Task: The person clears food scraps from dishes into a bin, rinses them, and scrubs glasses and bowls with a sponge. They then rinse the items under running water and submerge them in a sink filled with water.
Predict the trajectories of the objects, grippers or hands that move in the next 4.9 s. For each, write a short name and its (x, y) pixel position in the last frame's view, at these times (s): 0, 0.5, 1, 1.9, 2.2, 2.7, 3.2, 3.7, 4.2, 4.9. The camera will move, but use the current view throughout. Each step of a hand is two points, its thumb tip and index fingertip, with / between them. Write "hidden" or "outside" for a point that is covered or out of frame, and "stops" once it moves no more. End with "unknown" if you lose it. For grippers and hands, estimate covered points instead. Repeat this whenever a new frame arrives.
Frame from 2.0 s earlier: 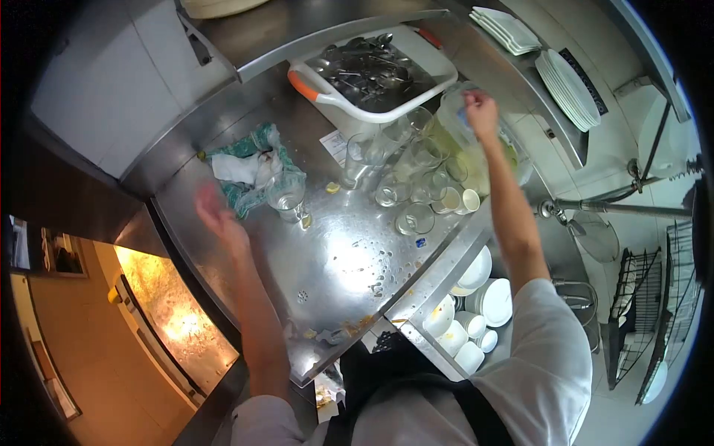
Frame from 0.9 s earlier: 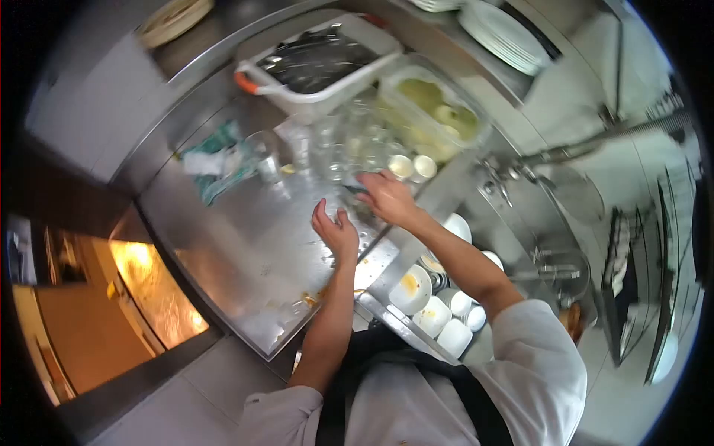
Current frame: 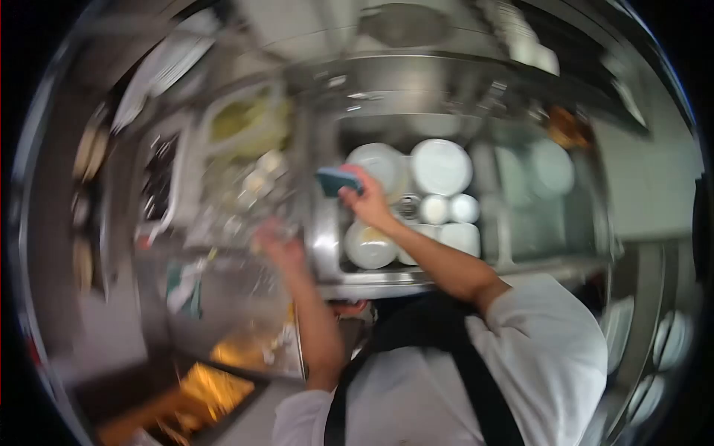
green and blue sponge: (338, 181) (240, 276) (238, 287) (205, 254) (218, 231) (222, 243) (234, 238) (217, 170) (231, 189) (228, 120)
short clear glass: (279, 234) (241, 272) (245, 276) (224, 292) (212, 308) stops
short clear glass: (224, 225) (224, 225) (224, 225) (224, 225) (240, 232) (244, 247) (222, 301) stops
short clear glass: (240, 198) (240, 198) (240, 198) (240, 198) (240, 198) (241, 216) (243, 235) (248, 260) (235, 283) (235, 283)
short clear glass: (242, 171) (242, 171) (242, 171) (242, 171) (242, 171) (242, 171) (242, 171) (234, 167) (248, 187) (253, 298)
left hand: (270, 227)/(260, 223) (257, 259)/(221, 263) (232, 282)/(241, 275) (231, 290)/(212, 295) (212, 294)/(202, 306) (229, 258)/(230, 250) (230, 253)/(218, 255) (247, 260)/(229, 265) (231, 224)/(217, 222) (246, 295)/(234, 306)
right hand: (341, 191)/(341, 170) (250, 273)/(239, 269) (241, 296)/(232, 290) (207, 262)/(205, 252) (223, 240)/(220, 228) (213, 239)/(219, 228) (222, 237)/(226, 230) (216, 186)/(221, 171) (227, 199)/(226, 190) (231, 124)/(221, 120)

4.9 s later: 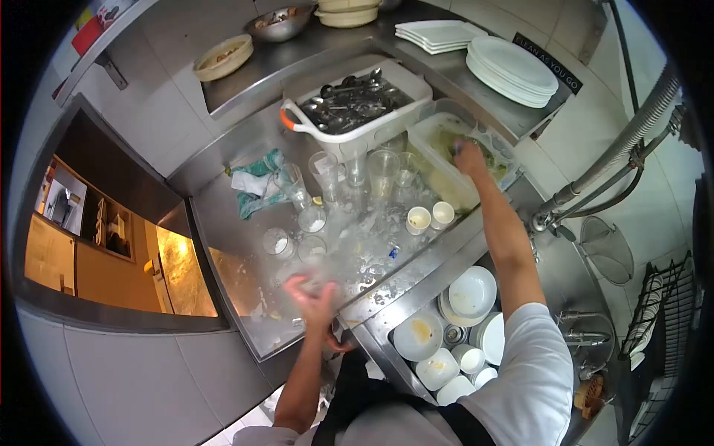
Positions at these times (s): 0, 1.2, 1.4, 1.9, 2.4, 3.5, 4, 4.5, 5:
green and blue sponge: (457, 148) (475, 322) (488, 323) (358, 211) (402, 208) (489, 362) (382, 275) (466, 156) (390, 163)
tall flared glass: (295, 185) (295, 185) (295, 185) (295, 185) (295, 185) (295, 185) (295, 185) (295, 185) (297, 200)
short clear glass: (316, 279) (313, 219) stops
clear drinking glass: (383, 175) (481, 301) (474, 331) (296, 294) (241, 284) stops
tall clear glass: (408, 172) (408, 172) (408, 172) (356, 189) (397, 204) (440, 341) (370, 298) (258, 306) (255, 301)
left hand: (326, 281)/(305, 275) (471, 289)/(476, 289) (467, 313)/(473, 317) (307, 311)/(284, 300) (322, 287)/(302, 272) (424, 330)/(429, 337) (373, 332)/(350, 301) (279, 306)/(246, 303) (269, 329)/(235, 326)
right hand: (456, 153)/(453, 140) (475, 331)/(473, 312) (481, 340)/(479, 322) (353, 216)/(356, 203) (402, 220)/(400, 203) (473, 371)/(475, 364) (370, 293)/(375, 278) (464, 157)/(461, 144) (283, 192)/(276, 178)

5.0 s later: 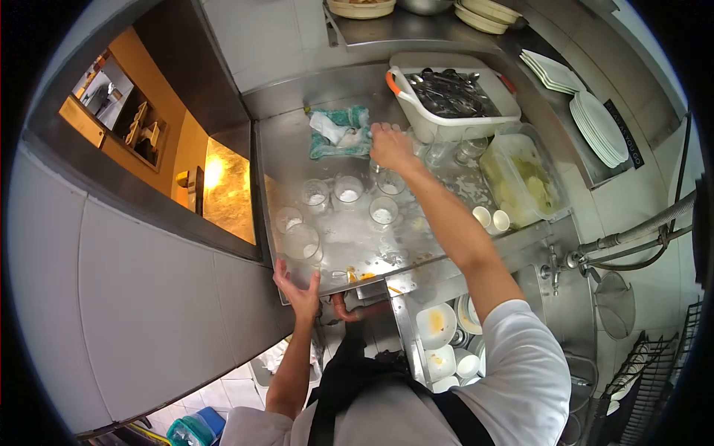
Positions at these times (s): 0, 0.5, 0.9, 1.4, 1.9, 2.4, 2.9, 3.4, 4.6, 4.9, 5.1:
green and blue sponge: (480, 160) (388, 136) (479, 295) (492, 342) (506, 303) (542, 161) (434, 124) (436, 154) (485, 327) (489, 286) (482, 241)
tall flared glass: (380, 159) (375, 143) (466, 275) (482, 318) (480, 300) (366, 245) (339, 240) stops
tall clear glass: (413, 152) (413, 152) (413, 152) (413, 152) (413, 152) (413, 152) (413, 152) (425, 159) (460, 320) (468, 289) (456, 270)
left hand: (316, 273)/(280, 260) (345, 279)/(319, 257) (469, 261)/(464, 255) (481, 305)/(474, 304) (465, 320)/(462, 311) (385, 264)/(367, 245) (355, 259)/(329, 242) (387, 305)/(380, 283) (438, 293)/(436, 302) (449, 310)/(447, 298) (448, 299)/(449, 276)
right hand: (381, 146)/(377, 131) (388, 150)/(393, 138) (483, 315)/(485, 291) (493, 355)/(502, 340) (495, 300)/(495, 291) (532, 169)/(537, 158) (449, 139)/(441, 121) (438, 168)/(445, 157) (488, 340)/(488, 335) (482, 276)/(478, 270) (472, 254)/(477, 241)

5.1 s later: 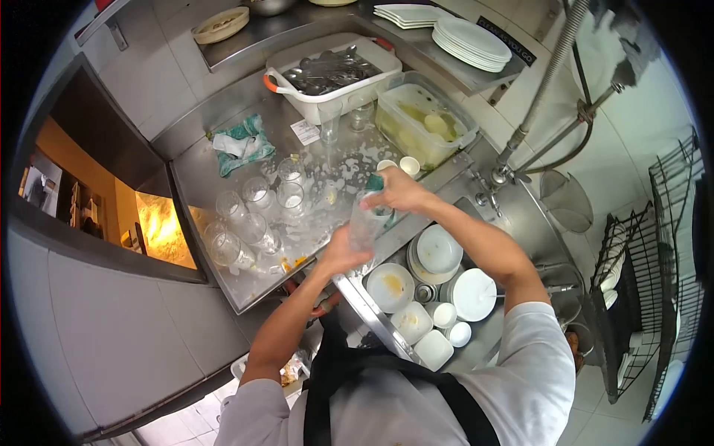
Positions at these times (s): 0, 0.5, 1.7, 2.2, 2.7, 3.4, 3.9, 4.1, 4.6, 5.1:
green and blue sponge: (376, 184) (409, 105) (328, 125) (416, 239) (450, 284) (442, 251) (405, 144) (421, 112) (351, 109) (381, 137)
tall clear glass: (367, 221) (304, 228) (289, 227) stops
tall clear glass: (330, 130) (330, 130) (328, 134) (409, 237) (437, 273) (427, 263) (373, 200) (345, 197) (323, 198) (317, 195)
rounded clear glass: (360, 116) (360, 116) (360, 116) (360, 116) (360, 116) (360, 116) (360, 116) (360, 116) (359, 117) (374, 140)
left hand: (371, 251)/(365, 230) (315, 233)/(293, 224) (301, 255)/(276, 241) (407, 234)/(405, 218) (427, 259)/(420, 260) (398, 246)/(395, 248) (382, 231)/(369, 209) (352, 213)/(333, 200) (331, 211)/(306, 200) (361, 238)/(348, 216)
right hand: (369, 199)/(373, 187) (410, 107)/(406, 99) (335, 132)/(338, 119) (425, 230)/(418, 229) (452, 296)/(455, 278) (445, 262)/(441, 251) (399, 138)/(405, 138) (419, 118)/(416, 108) (354, 112)/(355, 103) (376, 153)/(376, 139)

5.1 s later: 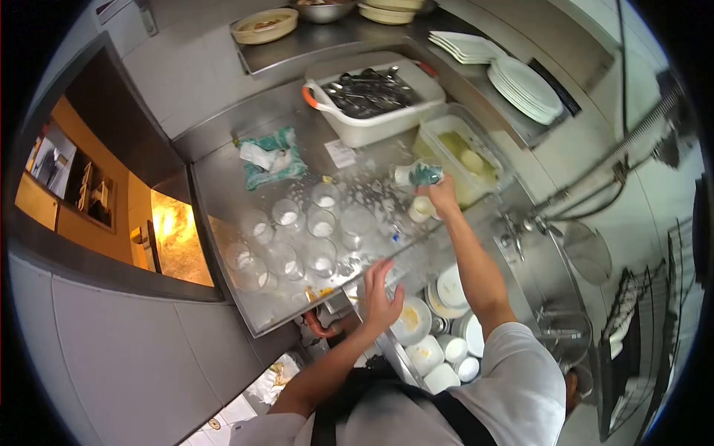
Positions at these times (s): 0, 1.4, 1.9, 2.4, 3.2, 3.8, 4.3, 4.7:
green and blue sponge: (425, 175) (476, 303) (462, 256) (474, 159) (478, 273) (495, 389) (495, 349) (457, 321)
rounded clear glass: (415, 175) (463, 311) (452, 275) (387, 193) (366, 185) stops
small white cup: (422, 209) (422, 209) (422, 209) (422, 209) (425, 216) (466, 333) (467, 343) (438, 316)
left hand: (398, 281)/(388, 259) (451, 289)/(452, 294) (449, 302)/(448, 281) (393, 209)/(373, 195) (436, 226)/(428, 202) (480, 324)/(478, 330) (478, 334)/(481, 338) (449, 305)/(451, 314)
right hand: (419, 191)/(419, 176) (478, 315)/(477, 308) (459, 270)/(463, 262) (474, 161)/(473, 152) (479, 283)/(485, 273) (498, 391)/(503, 385) (495, 355)/(499, 347) (457, 332)/(450, 329)

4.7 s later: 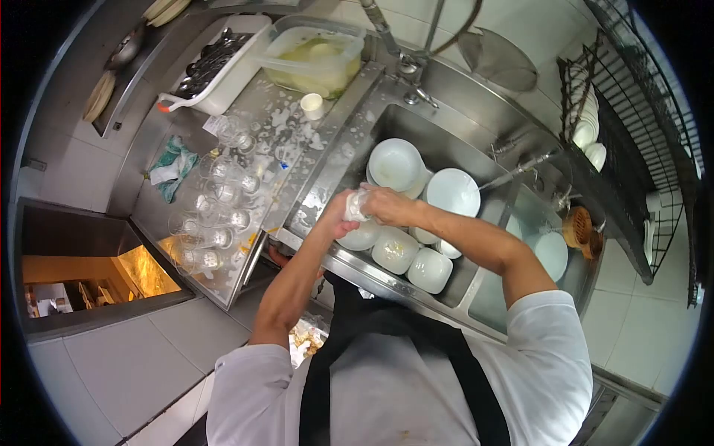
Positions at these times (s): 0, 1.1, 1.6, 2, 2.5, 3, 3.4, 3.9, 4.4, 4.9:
green and blue sponge: (369, 201) (370, 149) (353, 145) (326, 131) (314, 102) (329, 121) (345, 163) (346, 158) (350, 152) (311, 44)
small white cup: (356, 205) (346, 180) (348, 163) (307, 150) (265, 124) stops
small white cup: (312, 106) (312, 106) (312, 106) (312, 106) (312, 109) (311, 131) (333, 174) (336, 177) (312, 151) (289, 124)
left hand: (353, 190)/(361, 197) (339, 163)/(348, 168) (349, 164)/(331, 153) (312, 156)/(301, 147) (275, 124)/(256, 120) (300, 124)/(297, 117) (326, 157)/(338, 162) (329, 161)/(342, 165) (325, 161)/(306, 149) (301, 132)/(293, 126)
right hand: (376, 212)/(367, 212) (374, 157)/(363, 140) (349, 153)/(345, 147) (310, 135)/(317, 124) (307, 109)/(306, 103) (301, 123)/(300, 118) (339, 181)/(329, 176) (342, 182)/(327, 166) (332, 148)/(326, 148) (322, 44)/(325, 45)

